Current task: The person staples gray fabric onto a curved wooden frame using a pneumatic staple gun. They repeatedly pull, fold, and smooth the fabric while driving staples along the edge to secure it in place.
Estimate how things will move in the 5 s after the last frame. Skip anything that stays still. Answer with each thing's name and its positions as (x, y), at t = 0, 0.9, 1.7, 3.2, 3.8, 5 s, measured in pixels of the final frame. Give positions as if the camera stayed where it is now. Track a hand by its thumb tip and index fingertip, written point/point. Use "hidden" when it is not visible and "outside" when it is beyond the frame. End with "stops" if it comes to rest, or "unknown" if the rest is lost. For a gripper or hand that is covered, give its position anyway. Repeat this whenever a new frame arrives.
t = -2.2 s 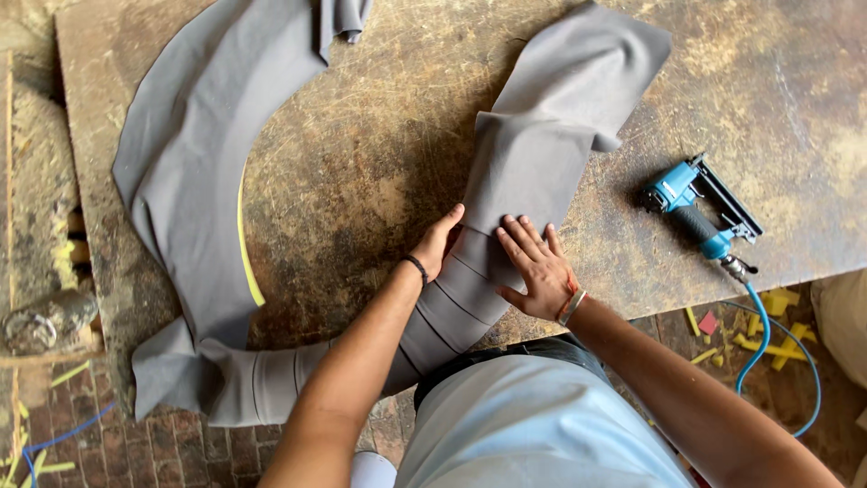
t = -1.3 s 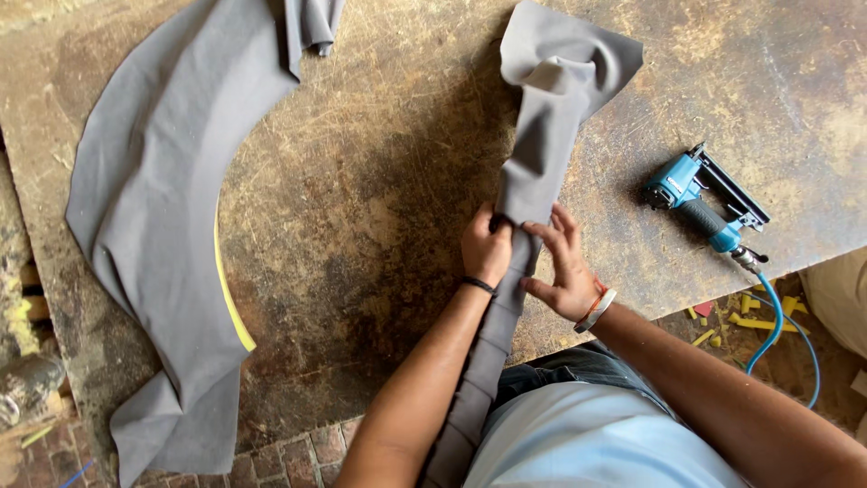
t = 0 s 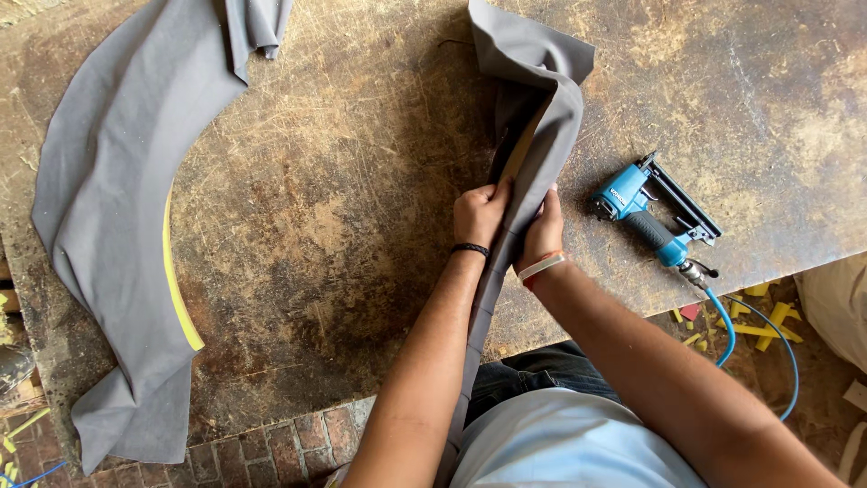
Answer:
curved frame with pleated gray fabric: (484, 314) (437, 294) (433, 300) (384, 303) (397, 325) (396, 350)
blue pneumatic staple gun: (650, 217) (662, 218) (584, 282) (634, 224) (644, 237) (644, 237)
left hand: (505, 175)/(503, 196) (535, 206)/(519, 227) (539, 212)/(524, 231) (335, 158)/(349, 174) (389, 227)/(387, 227) (407, 173)/(420, 169)
right hand: (556, 180)/(509, 182) (645, 248)/(673, 203) (581, 310)/(595, 313) (615, 241)/(622, 206) (503, 151)/(466, 180) (509, 204)/(501, 186)

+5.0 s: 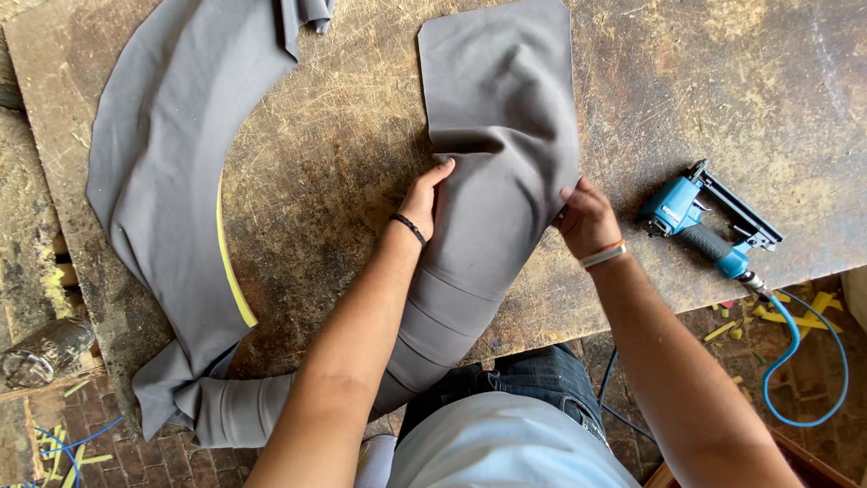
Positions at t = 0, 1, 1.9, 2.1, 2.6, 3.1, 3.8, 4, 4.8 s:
curved frame with pleated gray fabric: (438, 332) (419, 341) (413, 341) (412, 339) (408, 344) (406, 342) (410, 342) (413, 344) (419, 346)
left hand: (451, 154)/(462, 150) (450, 200)/(448, 193) (446, 210)/(440, 197) (436, 209)/(427, 179) (452, 220)/(455, 216) (443, 213)/(440, 212) (446, 224)/(457, 218) (439, 237)/(458, 215) (451, 257)/(465, 219)
right hand: (557, 188)/(549, 168) (541, 225)/(551, 201) (523, 246)/(543, 196) (532, 245)/(568, 200) (522, 251)/(525, 225) (527, 244)/(530, 229) (523, 249)/(520, 238) (529, 248)/(525, 237) (470, 283)/(518, 237)

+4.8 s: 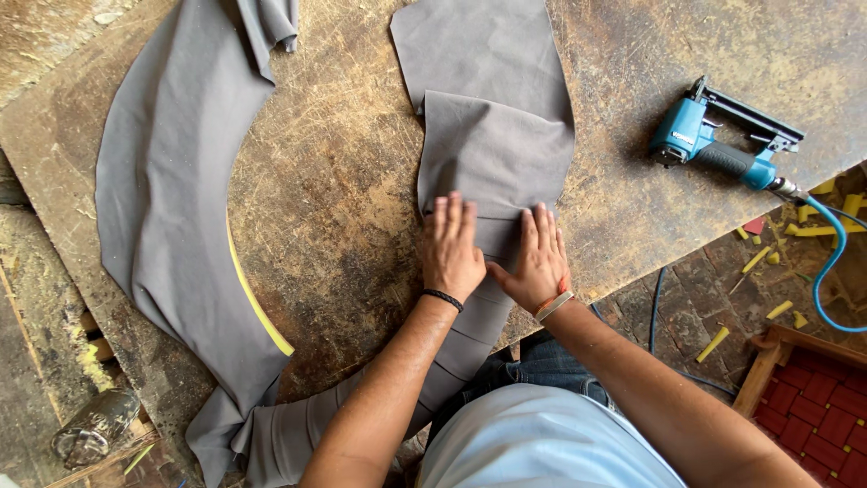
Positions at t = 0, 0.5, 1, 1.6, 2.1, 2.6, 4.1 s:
curved frame with pleated gray fabric: (457, 342) (458, 350) (446, 335) (443, 314) (448, 279) (437, 292) (456, 320)
left hand: (466, 246)/(471, 205) (480, 244)/(464, 200) (446, 217)/(445, 188) (453, 284)/(426, 261) (473, 311)/(429, 285) (479, 302)/(463, 260) (461, 206)/(471, 192)
right hand: (492, 267)/(528, 209) (485, 256)/(529, 209) (495, 262)/(531, 197) (508, 261)/(502, 188) (504, 244)/(491, 169) (508, 242)/(495, 178) (541, 119)/(568, 91)

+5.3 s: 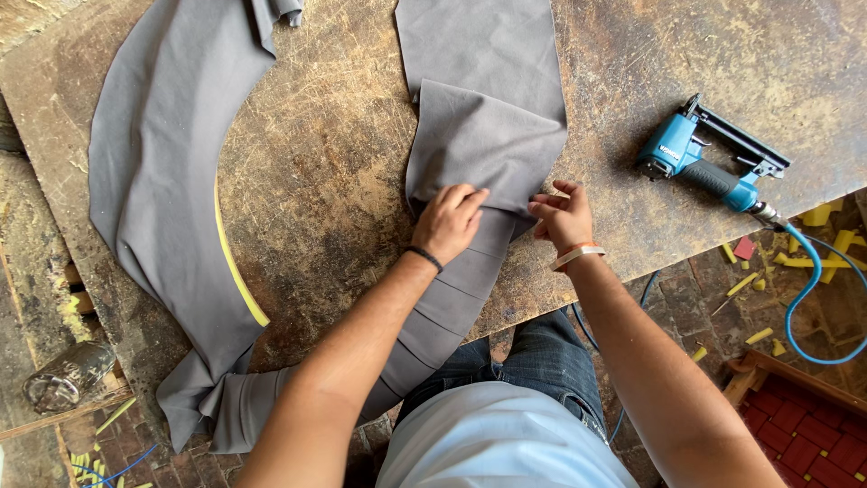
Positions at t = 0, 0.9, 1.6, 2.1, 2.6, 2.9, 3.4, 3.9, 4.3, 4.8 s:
curved frame with pleated gray fabric: (428, 332) (430, 335) (430, 330) (443, 322) (417, 291) (391, 261) (374, 243) (382, 237) (368, 244) (373, 239)
blue pneumatic staple gun: (707, 163) (707, 163) (707, 163) (707, 163) (707, 163) (707, 163) (707, 163) (707, 163) (676, 160) (551, 216)
left hand: (480, 210)/(482, 191) (487, 213)/(500, 205) (456, 217)/(428, 179) (448, 181)/(433, 190) (477, 182)/(485, 209) (467, 163)/(442, 168) (457, 189)/(478, 152) (472, 166)/(455, 166) (448, 165)/(449, 161) (448, 164)/(451, 154)
right hand: (533, 205)/(555, 186) (542, 216)/(551, 200) (519, 219)/(516, 215) (520, 217)/(518, 203) (540, 188)/(509, 199) (511, 175)/(492, 178) (488, 175)/(479, 173) (545, 185)/(552, 170) (613, 182)/(651, 130) (500, 214)/(504, 198)

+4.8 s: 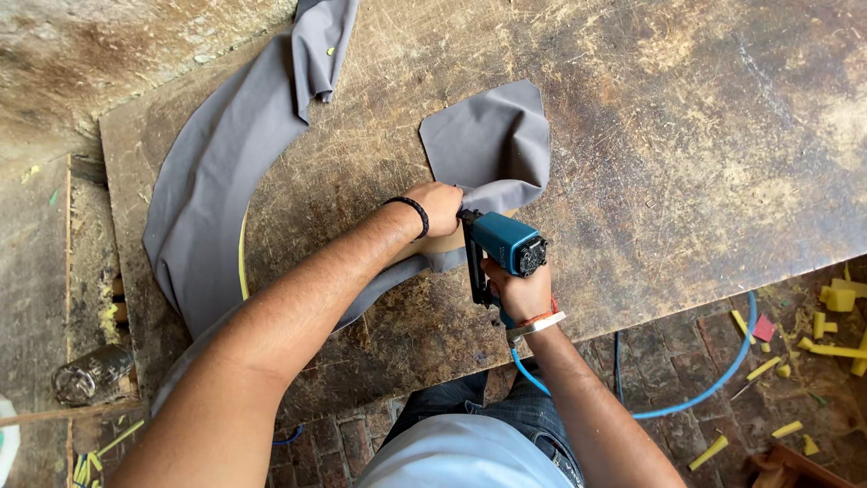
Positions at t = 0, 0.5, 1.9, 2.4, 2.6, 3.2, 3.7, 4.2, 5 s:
curved frame with pleated gray fabric: (373, 278) (377, 279) (428, 385) (454, 368) (450, 379) (450, 389) (462, 396) (484, 375) (490, 356)
blue pneumatic staple gun: (501, 258) (500, 261) (656, 232) stops
left hand: (445, 218)/(451, 210) (449, 217)/(463, 209) (528, 339)/(500, 281) (463, 282)/(479, 253) (468, 260)/(474, 229) (468, 242)/(494, 243) (489, 270)/(492, 260) (481, 240)/(492, 236) (502, 216)/(500, 239)
right hand: (485, 263)/(490, 250) (485, 263)/(490, 251) (551, 275)/(549, 278) (546, 245)/(549, 246) (543, 239)/(547, 243) (473, 311)/(474, 259) (477, 308)/(502, 238) (492, 282)/(496, 235) (538, 218)/(502, 229)

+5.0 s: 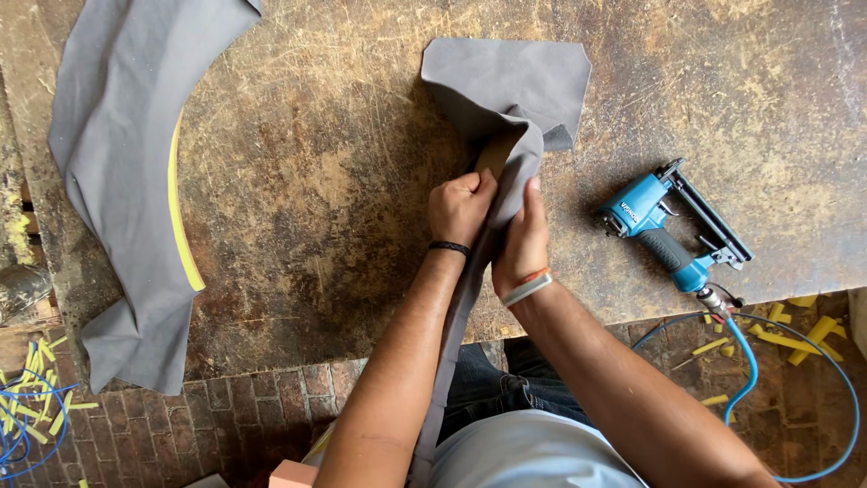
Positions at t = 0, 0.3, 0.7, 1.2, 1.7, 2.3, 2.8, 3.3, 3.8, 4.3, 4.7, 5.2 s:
curved frame with pleated gray fabric: (455, 325) (453, 309) (415, 290) (417, 304) (414, 305) (442, 281) (381, 279) (375, 320) (387, 321) (380, 328) stops
blue pneumatic staple gun: (668, 230) (668, 230) (669, 216) (574, 276) (572, 273) (694, 219) (700, 233) stops
left hand: (494, 171)/(487, 196) (506, 179)/(499, 206) (528, 195)/(515, 217) (526, 194)/(517, 211) (525, 192)/(515, 211) (491, 175)/(473, 195) (422, 140)/(436, 150) (418, 152)/(441, 159) (453, 185)/(460, 173) (441, 146)/(445, 144) (441, 153)/(432, 150) (437, 162)/(420, 136)
right hand: (535, 185)/(491, 186) (552, 244)/(510, 231) (628, 246)/(676, 189) (571, 300)/(585, 298) (568, 298)/(589, 298) (651, 234)/(689, 188) (452, 174)/(482, 141) (458, 233)/(491, 216) (586, 130)/(584, 118) (534, 210)/(536, 194) (506, 236)/(533, 184) (516, 216)/(534, 189)

